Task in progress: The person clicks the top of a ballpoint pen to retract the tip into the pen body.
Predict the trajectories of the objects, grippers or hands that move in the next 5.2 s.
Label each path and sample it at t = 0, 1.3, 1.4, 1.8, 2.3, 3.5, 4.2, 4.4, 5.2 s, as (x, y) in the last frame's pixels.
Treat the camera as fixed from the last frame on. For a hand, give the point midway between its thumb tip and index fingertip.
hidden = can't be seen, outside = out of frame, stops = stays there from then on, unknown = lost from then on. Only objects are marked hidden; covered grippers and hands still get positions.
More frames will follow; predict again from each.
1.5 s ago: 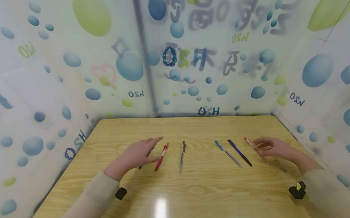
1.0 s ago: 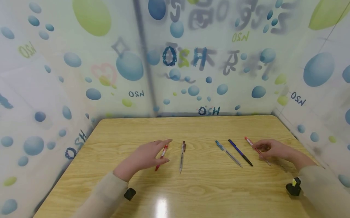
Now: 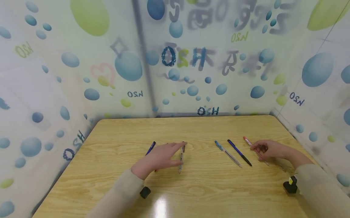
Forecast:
clear red pen: (256, 151) (248, 142) (246, 141) (235, 141) (223, 143) (205, 139) (200, 139) (199, 139) (197, 139)
left hand: (181, 153) (196, 146) unknown
right hand: (251, 154) (247, 146) (245, 145) (235, 145) (223, 148) (204, 147) (198, 147) (198, 148) (195, 151)

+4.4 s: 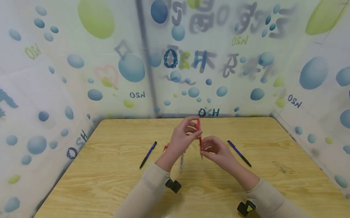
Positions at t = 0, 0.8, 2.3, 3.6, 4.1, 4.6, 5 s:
clear red pen: (200, 139) (198, 139) (198, 142) (209, 146) (221, 146) (233, 145) (243, 146)
left hand: (198, 125) (196, 125) (197, 128) (185, 134) (174, 140) (161, 142) (152, 142)
right hand: (198, 148) (196, 151) (195, 154) (206, 153) (217, 151) (229, 150) (239, 148)

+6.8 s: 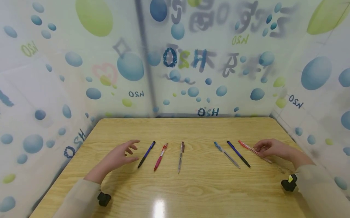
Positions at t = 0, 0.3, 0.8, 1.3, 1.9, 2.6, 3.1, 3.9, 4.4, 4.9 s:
dark blue pen with black grip: (239, 154) (239, 154) (239, 154) (239, 154) (239, 154) (239, 154) (238, 154) (234, 147) (222, 143) (211, 143)
left hand: (137, 150) (137, 149) (137, 149) (145, 146) (158, 146) (169, 149) (175, 150) (184, 147) (187, 139) (189, 135)
right hand: (254, 152) (255, 154) (255, 153) (248, 147) (237, 150) (233, 156) (233, 158) (231, 149) (220, 147) (209, 147)

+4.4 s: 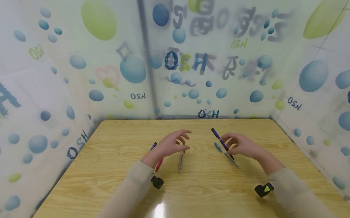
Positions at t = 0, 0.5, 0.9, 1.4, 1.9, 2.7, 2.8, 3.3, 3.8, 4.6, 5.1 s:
dark blue pen with black grip: (223, 144) (212, 143) (206, 144) (200, 144) (198, 144) (196, 143) stops
left hand: (188, 140) (190, 135) (194, 132) (194, 130) stops
right hand: (220, 147) (209, 147) (203, 148) (198, 150) (195, 151) (194, 155) stops

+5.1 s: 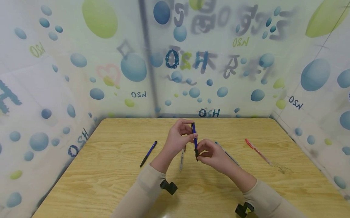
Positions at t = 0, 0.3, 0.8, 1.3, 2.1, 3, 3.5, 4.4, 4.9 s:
dark blue pen with black grip: (196, 142) (196, 142) (196, 141) (197, 142) (211, 142) (227, 142) (236, 142) (241, 147) (242, 149)
left hand: (193, 128) (192, 129) (193, 128) (191, 128) (178, 135) (160, 140) (154, 142) (149, 144) (149, 144)
right hand: (194, 154) (194, 154) (195, 154) (196, 155) (208, 154) (225, 150) (233, 150) (239, 152) (239, 155)

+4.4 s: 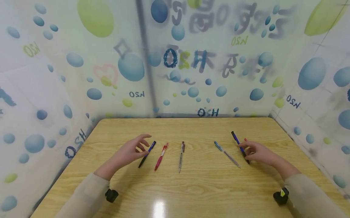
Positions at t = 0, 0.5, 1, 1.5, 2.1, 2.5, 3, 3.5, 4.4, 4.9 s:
clear light blue pen: (227, 154) (227, 154) (227, 154) (227, 154) (227, 154) (227, 154) (227, 155) (225, 155) (219, 146) (212, 142)
left hand: (147, 145) (147, 145) (148, 145) (151, 144) (161, 144) (168, 144) (175, 145) (178, 145) (182, 142) (186, 137)
right hand: (238, 152) (239, 155) (239, 156) (236, 151) (226, 151) (222, 153) (221, 158) (221, 158) (218, 151) (210, 147)

